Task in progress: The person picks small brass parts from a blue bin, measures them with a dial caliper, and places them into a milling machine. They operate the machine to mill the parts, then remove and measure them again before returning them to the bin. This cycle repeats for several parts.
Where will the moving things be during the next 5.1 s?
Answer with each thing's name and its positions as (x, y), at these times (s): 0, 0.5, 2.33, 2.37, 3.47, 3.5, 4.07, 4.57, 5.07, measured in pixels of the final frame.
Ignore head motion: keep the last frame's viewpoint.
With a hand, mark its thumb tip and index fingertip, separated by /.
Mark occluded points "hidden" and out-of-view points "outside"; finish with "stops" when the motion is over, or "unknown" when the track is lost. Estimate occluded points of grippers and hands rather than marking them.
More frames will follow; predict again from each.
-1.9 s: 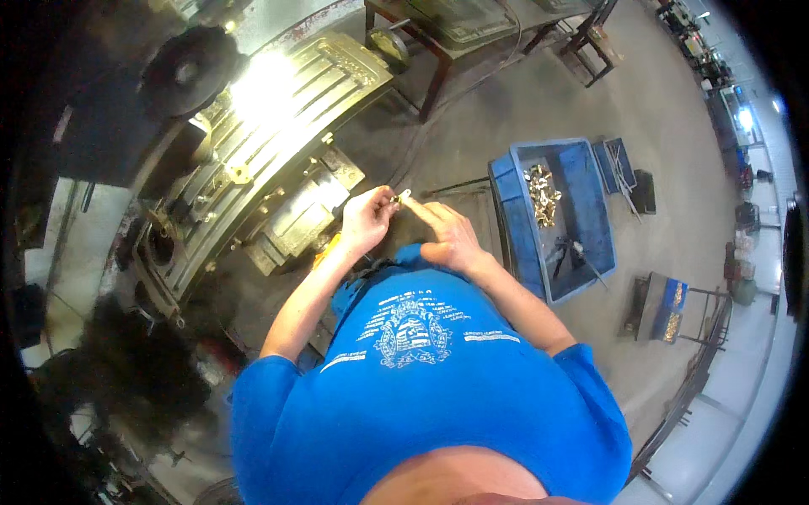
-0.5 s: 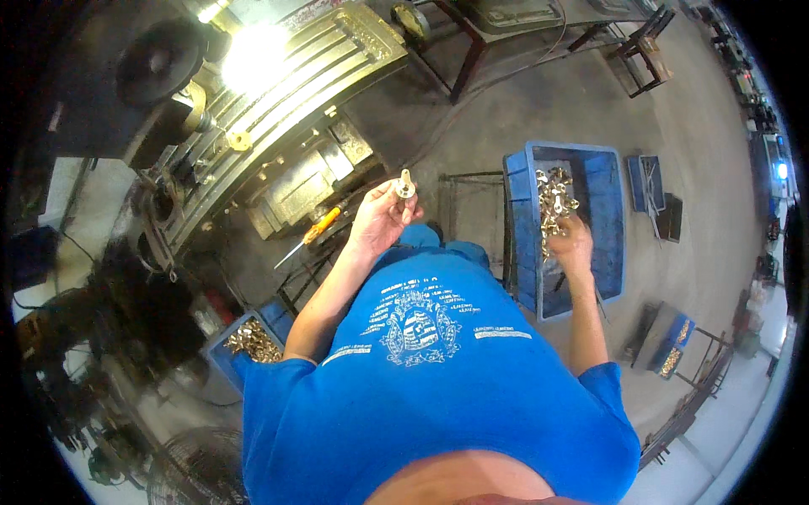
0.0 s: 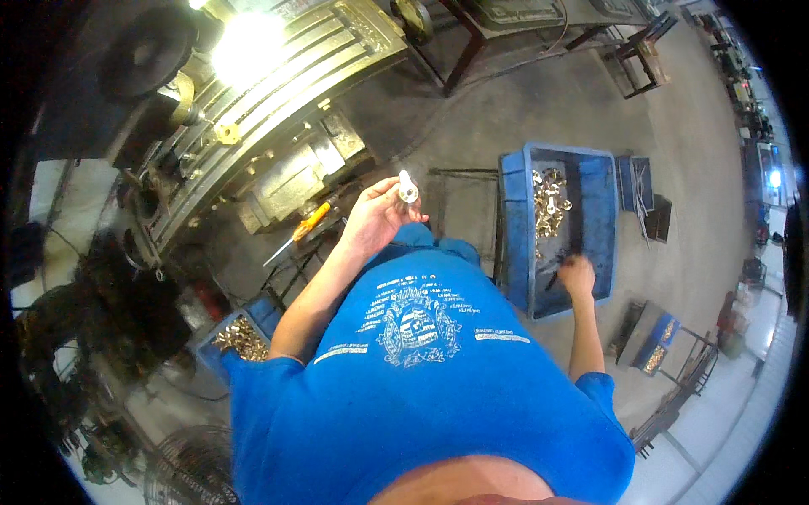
small brass part: (408, 189) (402, 204) (408, 213) (407, 213) (307, 215) (305, 214) (297, 206) (306, 195) (319, 189)
dial caliper: (569, 267) (569, 267) (575, 259) (576, 258) (348, 176) (347, 175) (328, 167) (341, 153) (354, 147)
left hand: (396, 186)/(412, 181) (389, 196)/(405, 196) (399, 221)/(410, 200) (398, 221)/(409, 201) (307, 229)/(305, 204) (305, 229)/(304, 203) (297, 218)/(300, 197) (307, 205)/(309, 185) (322, 200)/(320, 180)
right hand: (564, 269)/(568, 262) (432, 229)/(405, 182) (577, 274)/(575, 264) (578, 274)/(576, 263) (380, 222)/(342, 201) (376, 222)/(340, 201) (361, 209)/(319, 192) (371, 184)/(341, 175) (383, 177)/(357, 168)

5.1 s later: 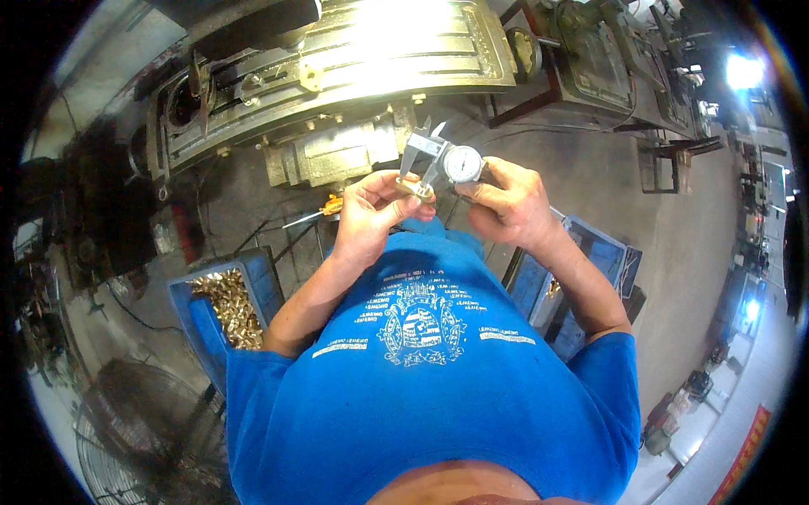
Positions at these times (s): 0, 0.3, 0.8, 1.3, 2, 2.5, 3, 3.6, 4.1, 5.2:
small brass part: (417, 189) (422, 188) (422, 187) (413, 182) (409, 185) (412, 190) (413, 195) (401, 194) (400, 189) (402, 186)
dial caliper: (464, 165) (468, 166) (466, 162) (454, 154) (448, 155) (447, 159) (448, 164) (440, 162) stops
right hand: (480, 207)/(464, 189) (482, 207)/(468, 189) (494, 214)/(478, 192) (488, 197)/(492, 187) (482, 195)/(488, 185) (481, 198)/(490, 189) (480, 202)/(490, 194) (470, 201)/(478, 194) stops

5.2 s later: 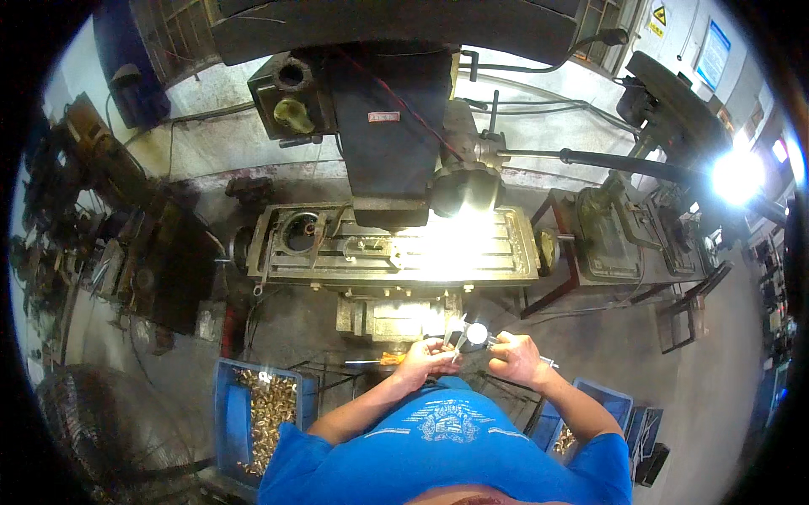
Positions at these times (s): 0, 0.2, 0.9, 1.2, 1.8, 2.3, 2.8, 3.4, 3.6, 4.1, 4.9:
small brass part: (449, 348) (448, 348) (448, 348) (445, 345) (434, 332) (426, 322) (428, 322) (431, 325) (431, 325) (440, 329) (467, 338)
dial caliper: (478, 333) (477, 333) (476, 331) (476, 330) (467, 319) (462, 308) (463, 309) (465, 314) (464, 316) (475, 321) (579, 411)
left hand: (452, 354)/(454, 351) (451, 354)/(454, 351) (452, 352)/(455, 350) (450, 351)/(453, 348) (442, 339)/(446, 332) (436, 326)/(438, 322) (436, 324)/(439, 320) (437, 325)/(441, 324) (436, 327)/(440, 327) (438, 336)/(443, 329) (468, 341)/(468, 338)
right hand: (495, 361)/(499, 356) (495, 361)/(500, 357) (495, 358)/(501, 355) (495, 356)/(499, 353) (485, 346)/(485, 341) (478, 338)/(474, 330) (476, 342)/(473, 335) (476, 351)/(476, 342) (477, 352)/(474, 343) (483, 358)/(486, 347) (561, 440)/(564, 436)

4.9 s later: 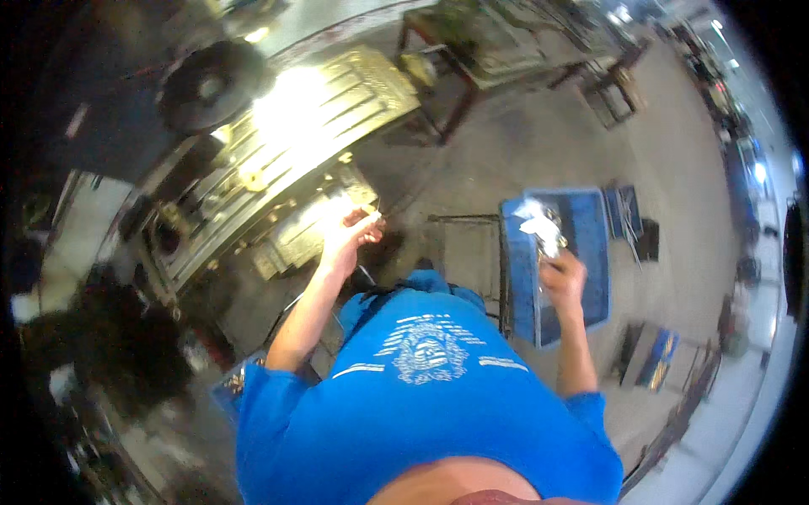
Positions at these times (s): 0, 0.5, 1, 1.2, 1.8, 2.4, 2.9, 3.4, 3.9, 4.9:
small brass part: (370, 215) (333, 154) (553, 237) hidden hidden hidden hidden hidden hidden hidden
dial caliper: (546, 232) (562, 292) (561, 298) (561, 293) (560, 294) hidden hidden hidden hidden hidden
left hand: (373, 217)/(373, 213) (341, 156)/(337, 157) (544, 244)/(548, 233) (550, 251)/(554, 245) (343, 309)/(340, 301) (333, 281)/(343, 280) (336, 281)/(334, 284) (336, 283)/(339, 282) (334, 282)/(337, 282) (325, 268)/(328, 263)
right hand: (543, 270)/(544, 262) (557, 304)/(558, 310) (556, 312)/(559, 315) (560, 309)/(564, 311) (490, 272)/(481, 250) (364, 274)/(370, 259) (364, 267)/(367, 263) (364, 268)/(366, 265) (363, 266)/(366, 264) (366, 275)/(347, 250)

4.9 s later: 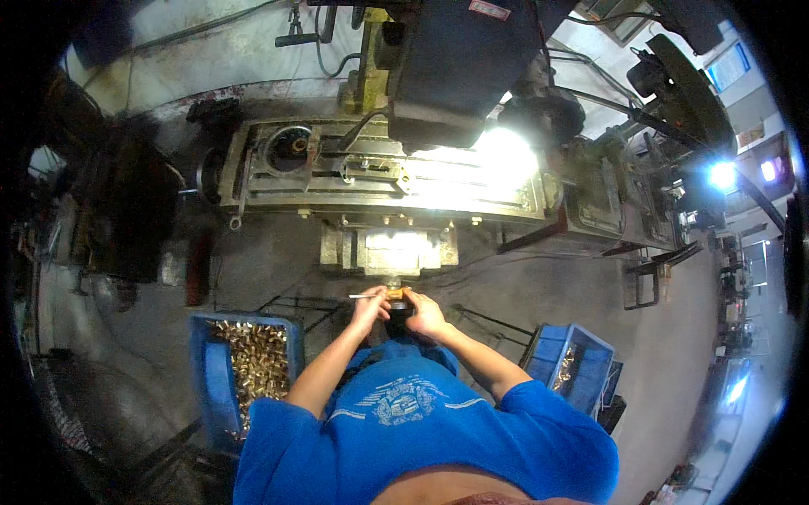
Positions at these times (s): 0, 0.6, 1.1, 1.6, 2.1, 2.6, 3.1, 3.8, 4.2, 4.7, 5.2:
orange-handled screwdriver: (389, 294) (434, 275) (442, 221) (440, 214) (419, 295) (373, 300) (392, 296) stops
small brass part: hidden hidden hidden hidden hidden hidden hidden (243, 359) (432, 279) (448, 269) (397, 175)
left hand: (384, 291)/(385, 288) (421, 259)/(429, 260) (399, 256)/(406, 251) (376, 244)/(386, 242) (344, 274)/(348, 266) (267, 376)/(258, 368) (272, 380)/(265, 366) (263, 351)/(256, 352) (432, 283)/(432, 279) (447, 271)/(449, 262) (405, 181)/(399, 185)
right hand: (411, 319)/(408, 289) (452, 302)/(446, 272) (458, 248)/(462, 239) (451, 241)/(455, 233) (437, 294)/(425, 284) (392, 296)/(382, 283) (427, 316)/(422, 305) (440, 330)/(428, 314) (450, 304)/(428, 271) (465, 286)/(452, 257) (501, 317)/(495, 299)

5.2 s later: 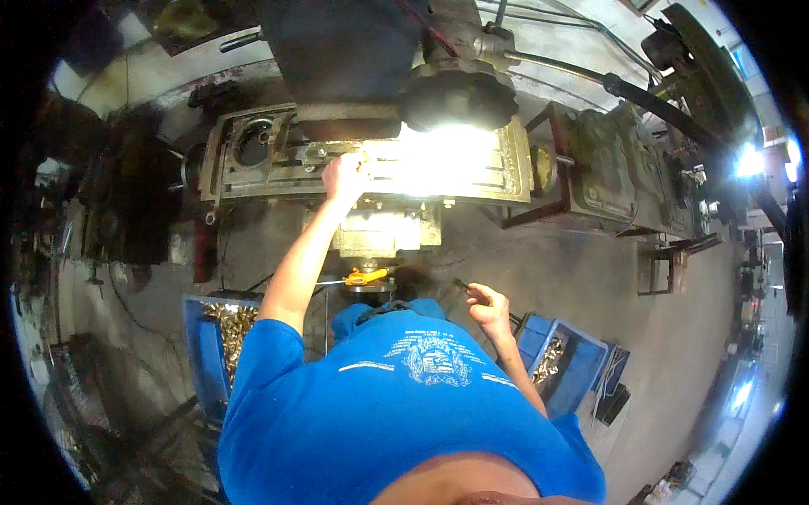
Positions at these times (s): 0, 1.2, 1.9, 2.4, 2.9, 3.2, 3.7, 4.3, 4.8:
long black feed lever: (648, 104) (583, 236) (542, 218) (523, 217) (503, 212) (500, 210) (501, 205) stops
left hand: (371, 163)/(366, 167) (378, 164)/(364, 175) (373, 157)/(361, 175) (373, 155)/(356, 171) stops
right hand: (475, 306)/(471, 285) (574, 379)/(580, 343) (524, 337)/(528, 327) (507, 324)/(510, 314) (499, 317)/(503, 314) (498, 314)/(502, 312) (496, 309)/(499, 307) (493, 303)/(498, 299) (493, 302)/(498, 298)

